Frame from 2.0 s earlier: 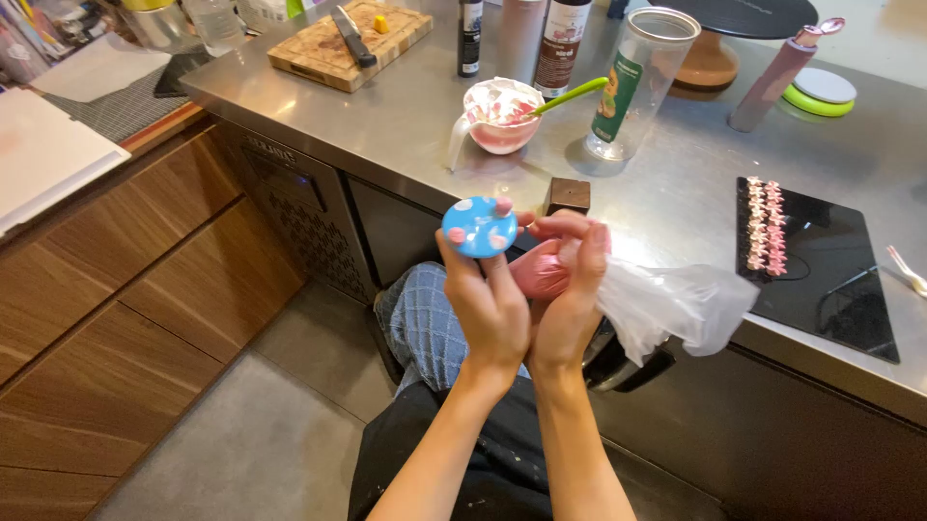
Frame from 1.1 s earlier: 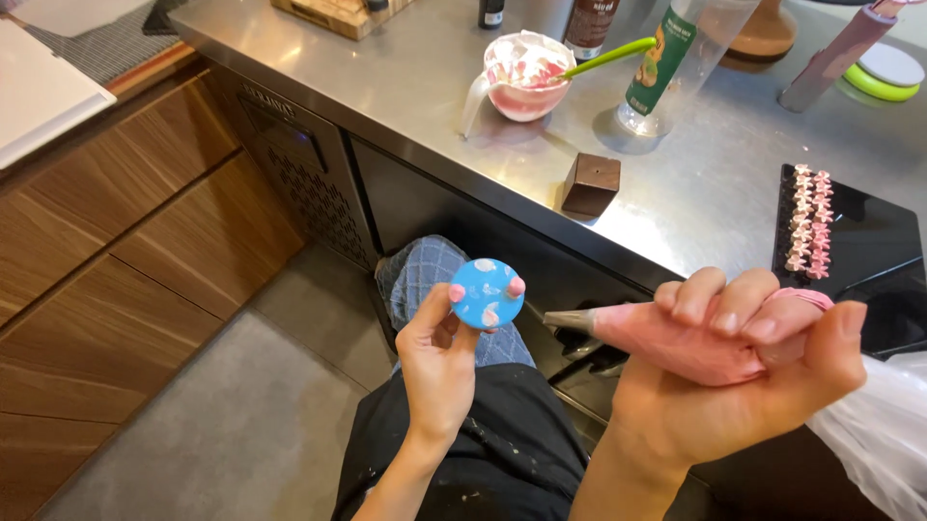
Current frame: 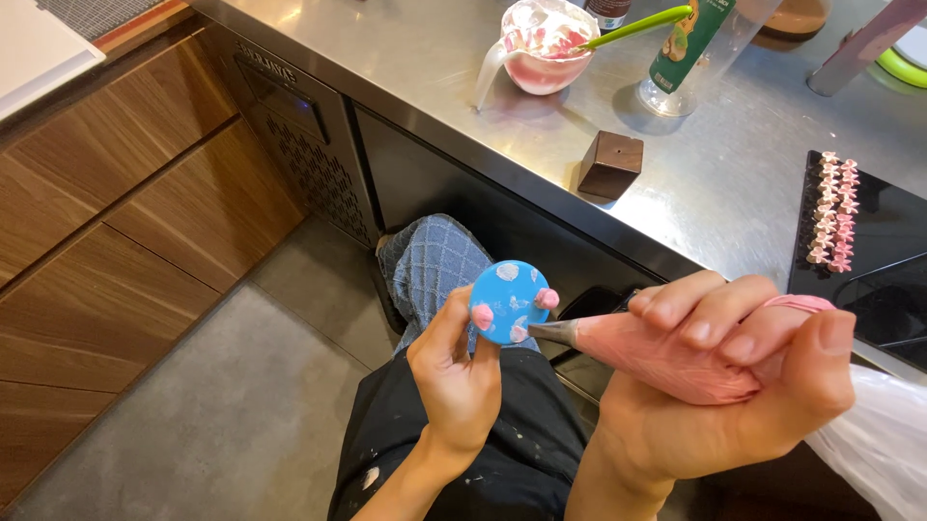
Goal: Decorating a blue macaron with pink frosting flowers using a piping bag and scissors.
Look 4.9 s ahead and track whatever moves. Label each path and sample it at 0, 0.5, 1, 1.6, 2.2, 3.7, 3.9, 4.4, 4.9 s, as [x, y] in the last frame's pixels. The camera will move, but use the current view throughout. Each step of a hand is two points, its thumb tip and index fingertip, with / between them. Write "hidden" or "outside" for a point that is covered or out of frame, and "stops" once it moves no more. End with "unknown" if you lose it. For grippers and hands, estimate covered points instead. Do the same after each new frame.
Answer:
left hand: [487, 307]/[507, 308] [490, 317]/[510, 306] [489, 319]/[509, 309] [490, 309]/[513, 320] [489, 309]/[514, 315] [505, 313]/[499, 325] stops
right hand: [834, 331]/[731, 356] [830, 329]/[715, 375] [837, 323]/[721, 381] [853, 328]/[730, 385] [855, 333]/[738, 390] [862, 323]/[736, 386] [850, 317]/[729, 387] [862, 319]/[735, 385] [866, 323]/[741, 390]

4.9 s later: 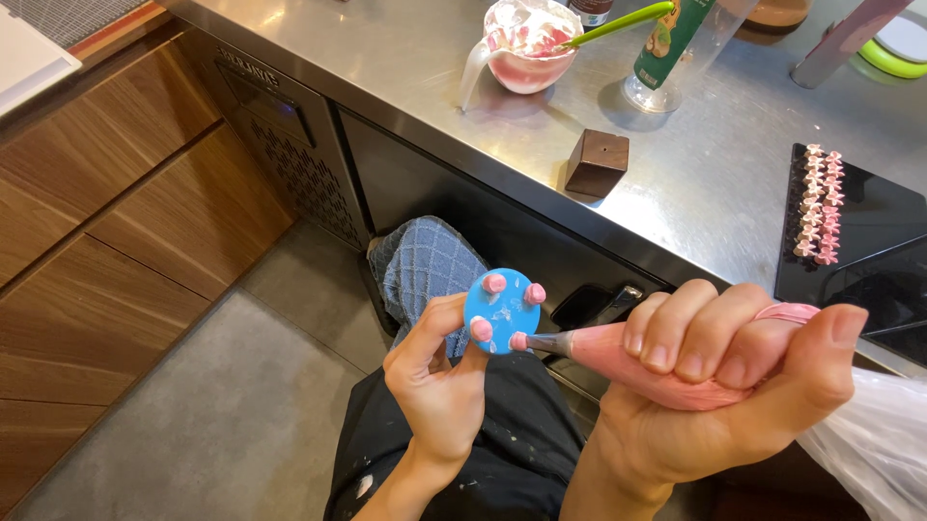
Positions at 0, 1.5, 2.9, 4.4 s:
blue round flower nail with pink frosting: [503, 310] [548, 210] [502, 319] [518, 350]
piping bag of pink frosting: [700, 368] [674, 376] [771, 416] [790, 435]
left hand: [488, 315]/[492, 322] [552, 234]/[558, 211] [500, 337]/[496, 332] [507, 363]/[505, 378]
right hand: [849, 326]/[727, 394] [785, 316]/[710, 378] outside/[798, 437] outside/[815, 482]

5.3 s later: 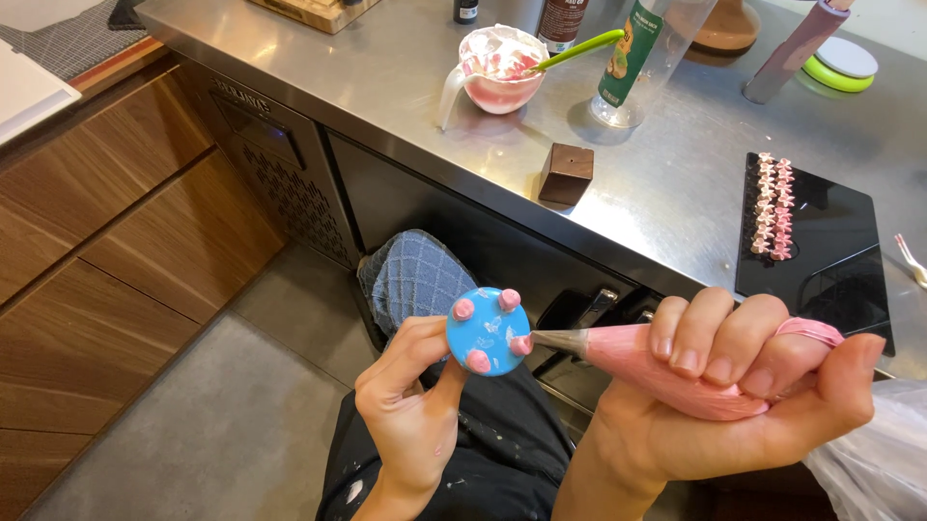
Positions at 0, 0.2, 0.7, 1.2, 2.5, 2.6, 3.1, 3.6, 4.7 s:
blue round flower nail with pink frosting: [488, 330] [488, 331] [489, 333] [489, 334] [480, 340] [483, 347] [488, 353] stops
piping bag of pink frosting: [711, 375] [710, 372] [707, 371] [704, 373] [743, 382] [727, 364] [690, 351] stops
left hand: [481, 343]/[475, 349] [484, 344]/[476, 346] [485, 343]/[479, 352] [484, 345]/[476, 351] [472, 353]/[457, 344] [475, 356]/[465, 358] [470, 361]/[474, 364] [470, 359]/[474, 364] [477, 362]/[474, 375]
right hand: [869, 357]/[744, 410] [867, 354]/[739, 407] [861, 351]/[740, 408] [860, 352]/[736, 412] [898, 364]/[780, 425] [888, 368]/[752, 387] [828, 325]/[718, 377] [828, 325]/[720, 379] [826, 318]/[717, 372]

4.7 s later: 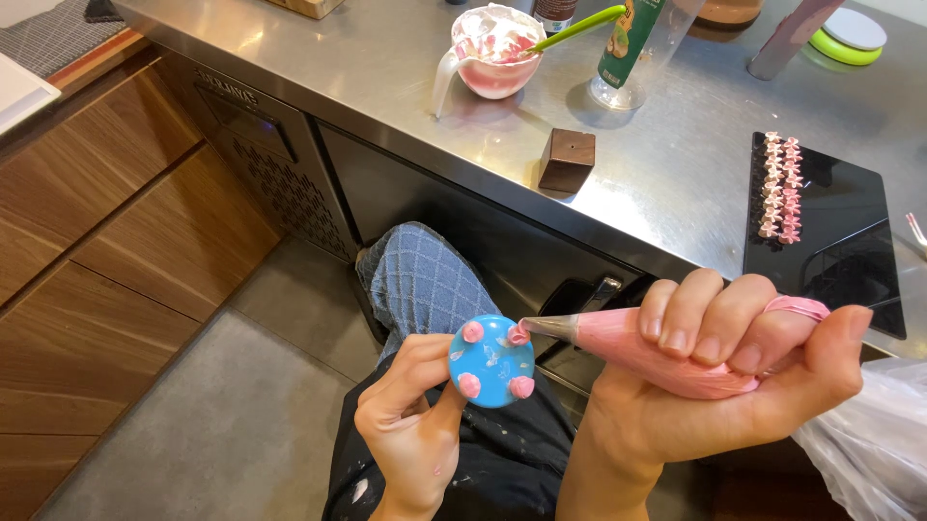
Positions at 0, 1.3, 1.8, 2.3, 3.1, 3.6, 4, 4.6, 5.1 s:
blue round flower nail with pink frosting: [491, 360] [488, 362] [491, 350] [508, 364] stops
piping bag of pink frosting: [701, 355] [702, 366] [732, 360] [692, 352] [693, 350] [688, 349] [684, 352] [681, 355] [681, 360]
left hand: [476, 366]/[474, 379] [475, 368]/[473, 381] [479, 359]/[479, 357] [491, 366]/[489, 378] [492, 369]/[487, 383] [494, 369]/[493, 387] [495, 370]/[497, 392] [495, 370]/[495, 389] [494, 372]/[491, 388]
right hand: [856, 322]/[733, 378] [862, 333]/[730, 394] [900, 342]/[764, 385] [844, 321]/[721, 377] [836, 313]/[726, 374] [830, 311]/[725, 371] [826, 314]/[717, 373] [826, 311]/[714, 376] [828, 319]/[719, 386]

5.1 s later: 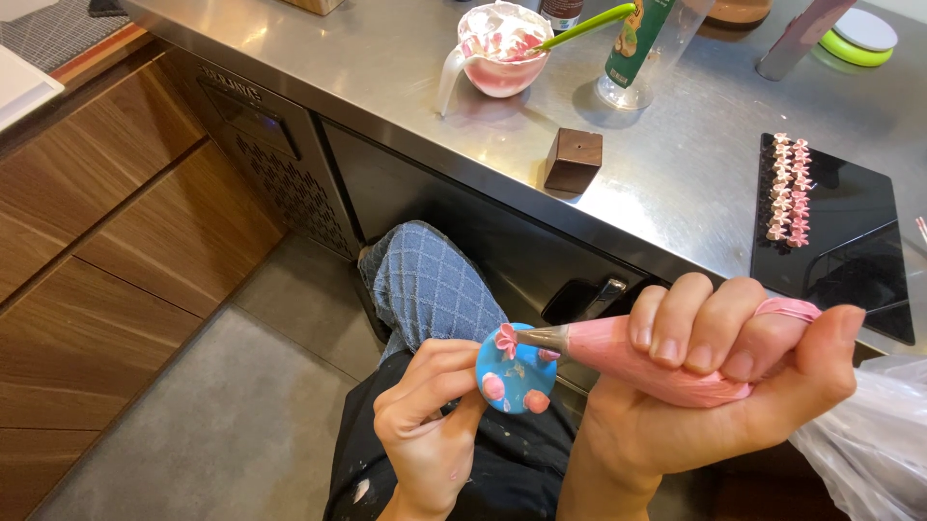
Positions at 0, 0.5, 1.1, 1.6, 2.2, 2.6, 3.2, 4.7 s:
blue round flower nail with pink frosting: [516, 368] [506, 354] [507, 351] [507, 352] [507, 353] [507, 354] [505, 354] [490, 345]
piping bag of pink frosting: [692, 362] [722, 368] [664, 366] [671, 365] [664, 366] [662, 368] [666, 372] [687, 393]
left hand: [500, 371]/[497, 387] [498, 364]/[488, 366] [494, 360]/[491, 366] [491, 359]/[488, 368] [490, 359]/[489, 372] [491, 361]/[487, 373] [490, 363]/[489, 370] [481, 354]/[478, 364]
right hand: [844, 322]/[731, 389] [886, 328]/[770, 391] [806, 314]/[698, 382] [810, 311]/[707, 385] [805, 312]/[699, 384] [801, 313]/[695, 385] [806, 313]/[698, 391] [835, 334]/[725, 408]

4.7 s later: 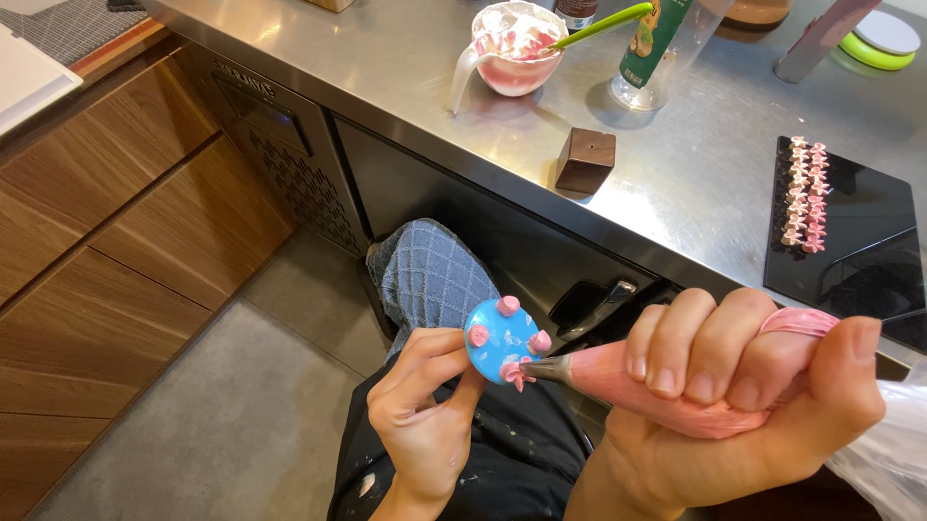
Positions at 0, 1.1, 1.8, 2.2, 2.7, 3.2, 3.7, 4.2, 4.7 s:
blue round flower nail with pink frosting: [503, 342] [500, 345] [500, 345] [497, 344] [488, 332] [477, 336] [477, 338] stops
piping bag of pink frosting: [707, 392] [708, 390] [708, 390] [720, 406] [746, 400] [693, 369] [693, 369] [703, 366] [701, 366]
left hand: [494, 350]/[491, 361] [498, 359]/[485, 363] [496, 358]/[485, 360] [499, 359]/[484, 360] [481, 347]/[467, 348] [471, 351]/[469, 361] [471, 352]/[469, 380] [472, 354]/[471, 362] [472, 352]/[469, 357]
right hand: [863, 336]/[745, 409] [866, 336]/[743, 413] [865, 337]/[743, 411] [884, 352]/[761, 438] outside/[794, 435] [839, 324]/[719, 395] [844, 326]/[726, 395] [855, 326]/[738, 396] [850, 324]/[736, 392]

